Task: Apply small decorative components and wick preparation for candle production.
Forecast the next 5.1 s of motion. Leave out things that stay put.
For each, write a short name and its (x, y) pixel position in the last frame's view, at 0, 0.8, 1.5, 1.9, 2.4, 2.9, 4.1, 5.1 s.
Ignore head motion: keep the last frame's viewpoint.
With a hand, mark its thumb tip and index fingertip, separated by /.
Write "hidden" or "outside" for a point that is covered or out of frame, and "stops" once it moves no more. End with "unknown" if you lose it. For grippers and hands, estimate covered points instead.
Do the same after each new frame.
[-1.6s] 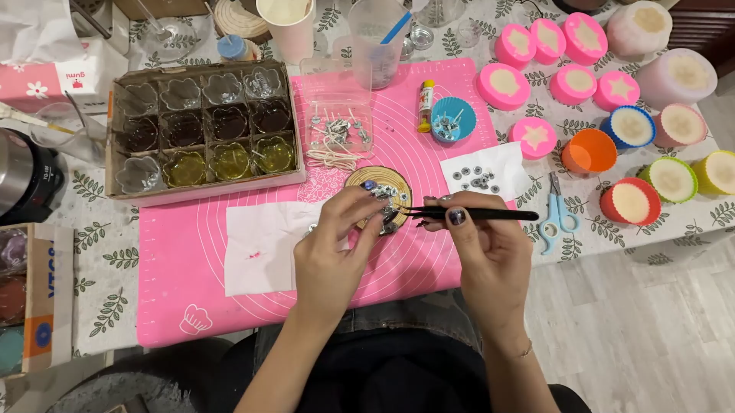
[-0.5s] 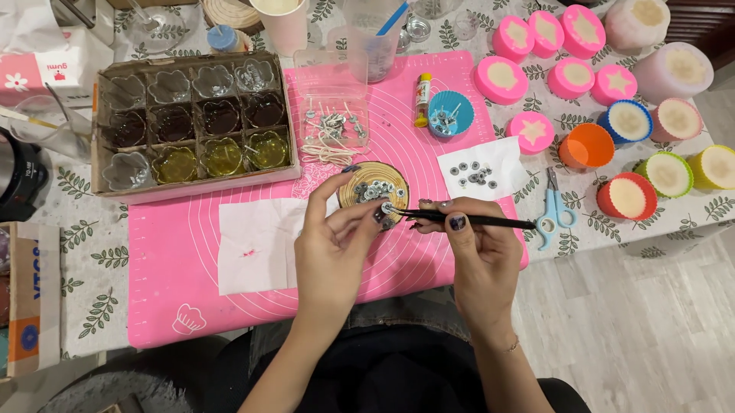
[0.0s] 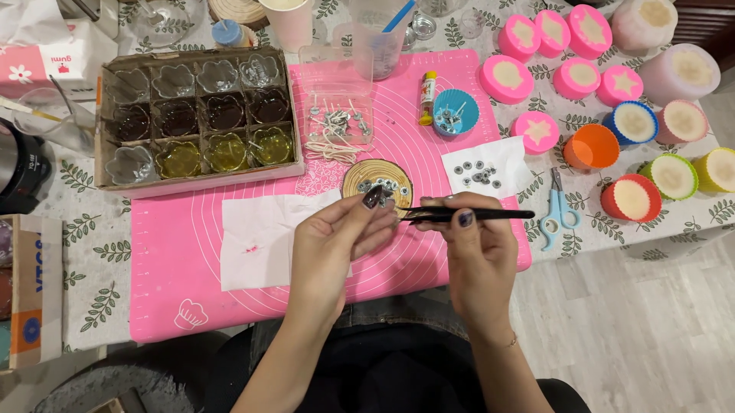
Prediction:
black tweezers: (469, 213) (465, 227) (464, 224) (464, 218) (467, 228) (463, 229) (456, 235) (459, 228)
round metal wick tab: (388, 203) (385, 201) (384, 204) (385, 204) (387, 206) (386, 208) (388, 206) (391, 221)
left hand: (362, 203)/(377, 197) (370, 205)/(373, 195) (367, 208)/(376, 197) (368, 210)/(380, 199) (369, 212)/(378, 197) (367, 214)/(374, 197) (366, 211)/(381, 197) (374, 219)/(391, 227)
right hand: (464, 214)/(450, 202) (445, 223)/(452, 213) (452, 216)/(452, 215) (457, 210)/(452, 214) (451, 222)/(455, 217) (449, 226)/(453, 217) (444, 228)/(443, 220) (457, 225)/(452, 222)

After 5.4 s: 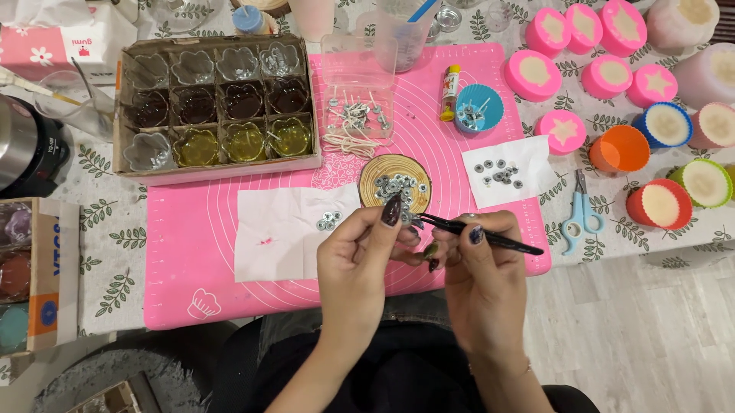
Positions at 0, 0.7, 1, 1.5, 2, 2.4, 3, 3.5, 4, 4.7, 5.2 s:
black tweezers: (478, 234) (482, 237) (515, 242) (521, 253) (517, 251) (520, 238) (560, 231) (554, 222) (564, 219) (518, 218) (512, 215)
round metal wick tab: (405, 216) (404, 213) (403, 208) (443, 221) (441, 224) (445, 222) (511, 203) stops
left hand: (388, 217)/(406, 220) (391, 216)/(406, 219) (393, 209)/(387, 206) (427, 222)/(433, 230) (426, 223)/(428, 231) (429, 223)/(428, 223) (450, 203)/(455, 193) (373, 195)/(371, 171) (389, 211)/(375, 169) (416, 195)/(413, 187) (402, 185)/(395, 177)
right hand: (476, 232)/(469, 225) (466, 231)/(467, 222) (490, 232)/(501, 225) (502, 246)/(507, 239) (497, 246)/(501, 242) (510, 233)/(509, 231) (547, 220)/(544, 223) (536, 211)/(536, 206) (556, 215)/(551, 204) (508, 222)/(503, 200) (503, 217)/(494, 199)

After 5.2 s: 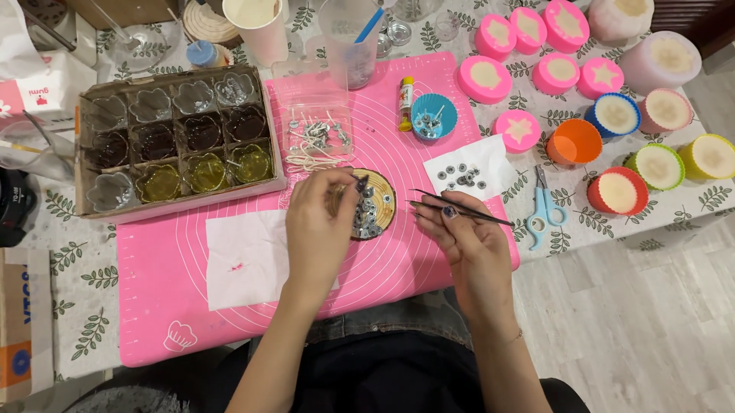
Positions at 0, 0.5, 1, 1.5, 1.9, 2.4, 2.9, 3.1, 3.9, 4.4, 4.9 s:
black tweezers: (462, 209) (433, 229) (420, 227) (396, 217) (446, 215) (467, 211) (475, 216) (468, 219) (435, 233) (431, 225) (498, 222)
round metal wick tab: (357, 184) (362, 195) (358, 197) (340, 196) (297, 223) hidden hidden hidden hidden hidden hidden
round metal wick tab: hidden hidden hidden hidden hidden hidden hidden (363, 177) (368, 195) (366, 195) (392, 192)
left hand: (353, 190)/(346, 183) (344, 200)/(358, 193) (344, 205)/(350, 184) (329, 208)/(329, 192) (292, 240)/(293, 215) (384, 207)/(396, 181) (386, 198)/(386, 182) (359, 188)/(352, 165) (354, 203)/(366, 201) (352, 204)/(361, 199) (377, 202)/(391, 192)
right hand: (453, 212)/(444, 195) (412, 229)/(414, 212) (400, 226)/(400, 207) (391, 216)/(383, 203) (438, 210)/(434, 198) (460, 205)/(454, 193) (470, 213)/(462, 200) (460, 216)/(455, 202) (417, 232)/(421, 214) (423, 227)/(423, 207) (495, 221)/(490, 205)

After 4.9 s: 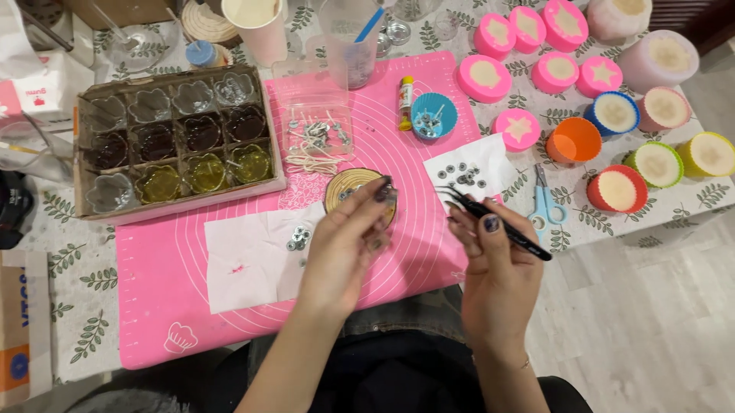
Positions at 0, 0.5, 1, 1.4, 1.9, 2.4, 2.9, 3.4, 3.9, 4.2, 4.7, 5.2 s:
black tweezers: (496, 223) (576, 224) (550, 218) (455, 220) (443, 220) (438, 221) (439, 219) (422, 240) (410, 234) (395, 229) (442, 220) (440, 220)
round metal wick tab: (389, 193) (448, 186) hidden hidden hidden hidden hidden hidden hidden hidden hidden hidden
round metal wick tab: hidden hidden hidden hidden hidden hidden (345, 192) (355, 202) (354, 206) (354, 210) (283, 244) hidden
left hand: (373, 204)/(388, 193) (449, 191)/(449, 178) (395, 186)/(389, 162) (335, 203)/(336, 167) (348, 211)/(343, 182) (347, 205)/(347, 195) (341, 203)/(340, 189) (344, 211)/(365, 199) (341, 211)/(367, 201) (343, 223)/(343, 201) (282, 258)/(284, 230) (348, 204)/(341, 191)
right hand: (493, 222)/(487, 205) (574, 217)/(567, 204) (548, 212)/(539, 199) (447, 217)/(439, 206) (433, 216)/(426, 205) (429, 218)/(422, 207) (430, 215)/(424, 205) (406, 240)/(410, 222) (399, 236)/(402, 219) (396, 226)/(378, 218) (442, 215)/(427, 207) (435, 215)/(423, 205)

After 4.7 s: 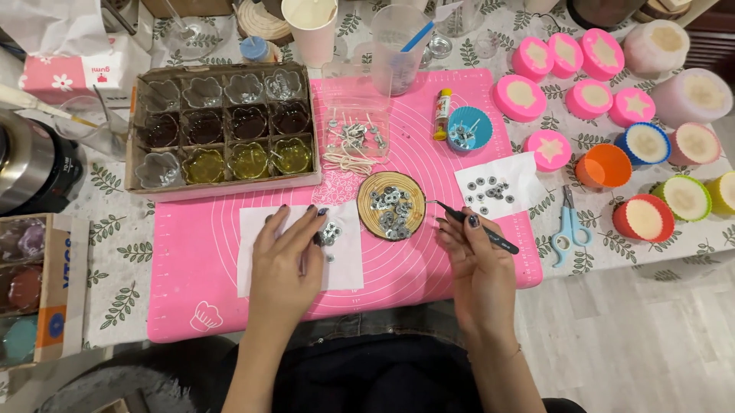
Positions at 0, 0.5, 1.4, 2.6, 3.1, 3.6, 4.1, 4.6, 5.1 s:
black tweezers: (475, 227) (474, 226) (445, 212) (453, 211) (454, 211) (460, 218) (447, 231) (445, 229) (449, 224)
round metal wick tab: hidden hidden (380, 191) (377, 187) (396, 191) stops
left hand: (318, 246)/(323, 220) (387, 202)/(381, 189) (376, 197)/(372, 190) (371, 197)/(374, 186) (387, 200)/(389, 187) (381, 203)/(389, 190) (379, 202)/(390, 195) (378, 204)/(387, 196) (382, 204)/(392, 191)
right hand: (476, 222)/(462, 213) (471, 221)/(458, 210) (434, 212)/(431, 199) (446, 206)/(438, 199) (452, 208)/(441, 201) (448, 214)/(443, 202) (430, 229)/(435, 211) (429, 225)/(431, 210) (435, 219)/(440, 206)

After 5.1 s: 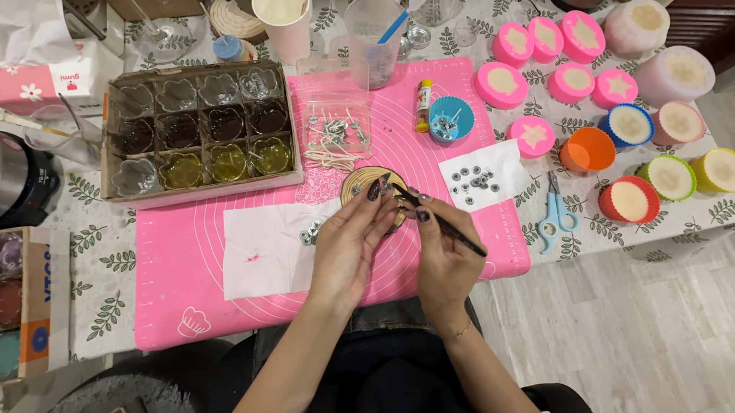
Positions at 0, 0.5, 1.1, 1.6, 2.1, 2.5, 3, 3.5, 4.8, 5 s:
black tweezers: (439, 219) (433, 208) (423, 233) (383, 223) (409, 229) (426, 231) (461, 220) (449, 233) (428, 222) (433, 226)
round metal wick tab: (382, 188) (351, 201) (365, 205) (367, 217) (368, 214) (294, 228) hidden hidden hidden hidden
round metal wick tab: hidden hidden hidden hidden hidden hidden hidden hidden (366, 207) (350, 195)
left hand: (371, 201)/(381, 187) (342, 208)/(356, 188) (355, 214)/(367, 199) (355, 222)/(341, 191) (356, 225)/(355, 204) (282, 242)/(283, 221) (343, 240)/(337, 207) (362, 227)/(358, 200) (361, 221)/(360, 202) (347, 210)/(344, 192)
right hand: (424, 214)/(429, 200) (425, 205)/(417, 198) (406, 233)/(406, 216) (401, 226)/(386, 226) (405, 226)/(390, 218) (414, 226)/(411, 215) (451, 214)/(446, 205) (441, 228)/(434, 218) (422, 221)/(418, 209) (425, 224)/(419, 212)

